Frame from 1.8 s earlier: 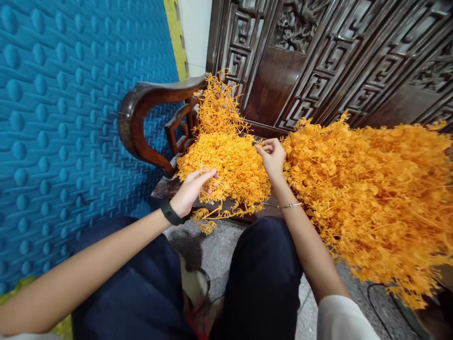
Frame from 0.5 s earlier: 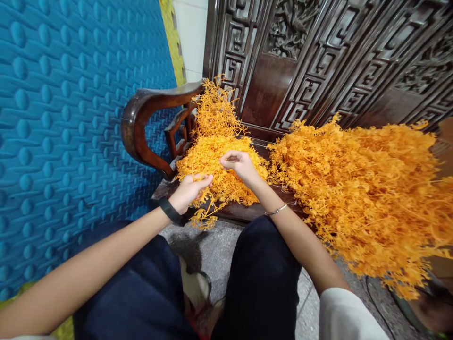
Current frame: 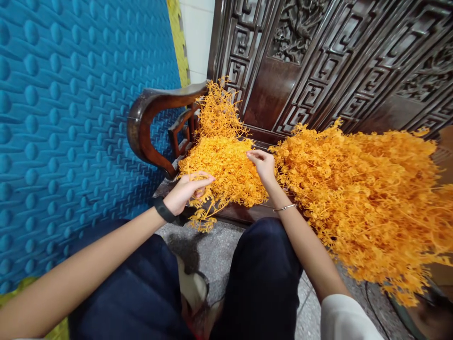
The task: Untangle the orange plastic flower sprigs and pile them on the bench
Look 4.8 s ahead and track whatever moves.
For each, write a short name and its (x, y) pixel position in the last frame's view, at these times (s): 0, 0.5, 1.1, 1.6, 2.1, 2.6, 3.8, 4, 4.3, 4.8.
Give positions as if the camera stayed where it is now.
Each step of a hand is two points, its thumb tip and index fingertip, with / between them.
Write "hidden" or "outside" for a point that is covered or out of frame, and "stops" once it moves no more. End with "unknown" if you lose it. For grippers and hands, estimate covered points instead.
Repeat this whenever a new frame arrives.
orange plastic flower sprig: (205, 205) (206, 204) (208, 200) (205, 199) (203, 200) (206, 199) (184, 197) (184, 208) (191, 201) (204, 203)
left hand: (216, 181)/(215, 184) (211, 183)/(215, 178) (216, 180)/(214, 170) (209, 169)/(208, 167) (207, 169)/(205, 167) (214, 174)/(210, 172) (192, 153)/(188, 155) (198, 149)/(196, 150) (207, 149)/(208, 146) (213, 148)/(210, 161)
right hand: (250, 153)/(249, 154) (225, 169)/(224, 171) (215, 176)/(215, 168) (224, 165)/(227, 165) (214, 169)/(216, 158) (213, 177)/(214, 167) (188, 199)/(200, 210) (186, 196)/(195, 207) (199, 180)/(205, 192) (214, 161)/(216, 173)

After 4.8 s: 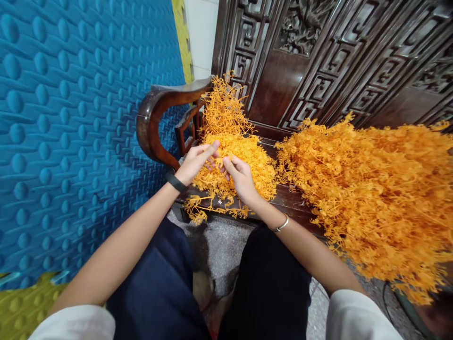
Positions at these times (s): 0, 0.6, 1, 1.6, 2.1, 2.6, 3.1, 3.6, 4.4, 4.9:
orange plastic flower sprig: (212, 200) (209, 199) (194, 198) (204, 201) (202, 187) (197, 197) (195, 189) (201, 195) (209, 209) (210, 212)
left hand: (221, 144)/(218, 158) (219, 153)/(213, 155) (204, 142)/(201, 145) (214, 135)/(227, 159) (196, 138)/(225, 162) (219, 169)/(207, 183) (217, 193)/(199, 203) (217, 186)/(197, 199) (219, 189)/(210, 204) (221, 192)/(209, 211)
right hand: (222, 158)/(224, 170) (216, 170)/(219, 185) (200, 193)/(209, 203) (219, 166)/(215, 180) (244, 153)/(232, 157) (244, 159)/(243, 153) (241, 167)/(237, 172) (230, 173)/(233, 174) (219, 185)/(225, 188) (243, 170)/(244, 174)

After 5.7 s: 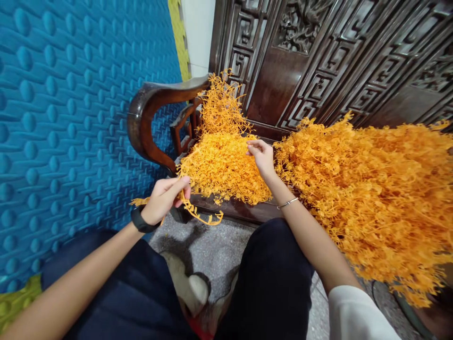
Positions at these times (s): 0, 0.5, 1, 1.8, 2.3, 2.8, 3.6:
orange plastic flower sprig: (185, 204) (183, 232) (188, 226) (182, 232) (180, 232) (179, 238) (179, 232)
left hand: (189, 179)/(187, 199) (208, 218)/(183, 238) (207, 215)/(191, 230) (205, 216)/(185, 234) (202, 245)/(191, 254) (200, 248)/(192, 251) (203, 245)/(196, 245)
right hand: (249, 145)/(248, 144) (232, 161)/(227, 155) (204, 205)/(197, 208) (255, 139)/(257, 140) (234, 145)/(233, 135) (219, 198)/(202, 199) (217, 172)/(214, 171)

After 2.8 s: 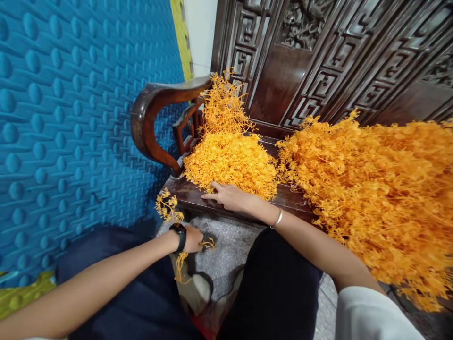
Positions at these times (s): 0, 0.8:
right hand: (221, 197)/(204, 198) (219, 171)/(216, 170)

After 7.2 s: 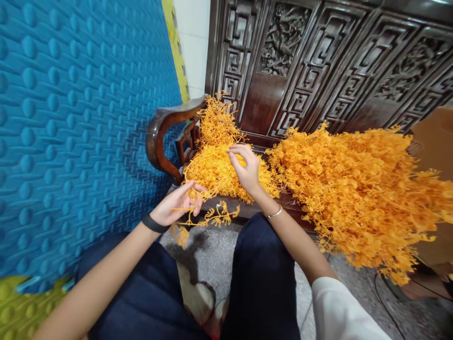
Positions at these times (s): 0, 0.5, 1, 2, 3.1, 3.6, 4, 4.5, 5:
orange plastic flower sprig: (198, 215) (201, 218) (199, 209) (193, 197) (200, 201) (202, 206) (195, 208) (201, 204) (212, 210)
left hand: (196, 182)/(205, 195) (209, 187)/(215, 195) (215, 197)/(212, 193) (212, 176)/(211, 186) (215, 187)/(214, 199) (216, 193)/(205, 211) (212, 198)/(201, 213) (216, 192)/(205, 208) (216, 198)/(201, 214)
right hand: (232, 155)/(224, 156) (220, 177)/(217, 186) (212, 197)/(212, 198) (221, 160)/(223, 161) (242, 142)/(244, 141) (220, 160)/(217, 162) (195, 196)/(198, 191) (217, 168)/(220, 169) (240, 145)/(240, 148)

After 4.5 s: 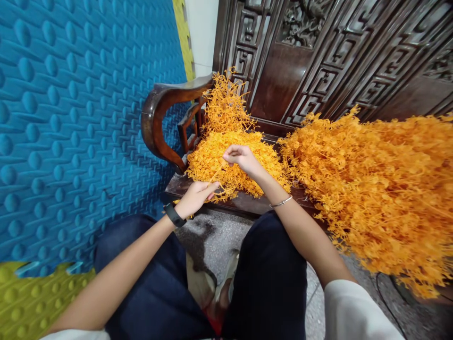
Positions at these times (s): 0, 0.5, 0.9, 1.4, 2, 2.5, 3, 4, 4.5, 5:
orange plastic flower sprig: (204, 196) (216, 203) (205, 200) (198, 199) (200, 198) (202, 203) (210, 208) (201, 202) (204, 204) (203, 195)
left hand: (221, 184)/(209, 200) (221, 191)/(204, 208) (214, 184)/(216, 192) (202, 177)/(210, 180) (198, 172)/(200, 165) (221, 187)/(220, 197) (226, 195)/(227, 196) (215, 180)/(219, 188) (215, 180)/(224, 183) (212, 178)/(213, 181)
right hand: (223, 156)/(226, 158) (250, 131)/(251, 135) (251, 144)/(252, 137) (235, 215)/(218, 204) (221, 203)/(221, 200) (215, 163)/(220, 165) (256, 148)/(256, 146) (212, 167)/(219, 171) (259, 146)/(262, 144) (212, 192)/(216, 187)

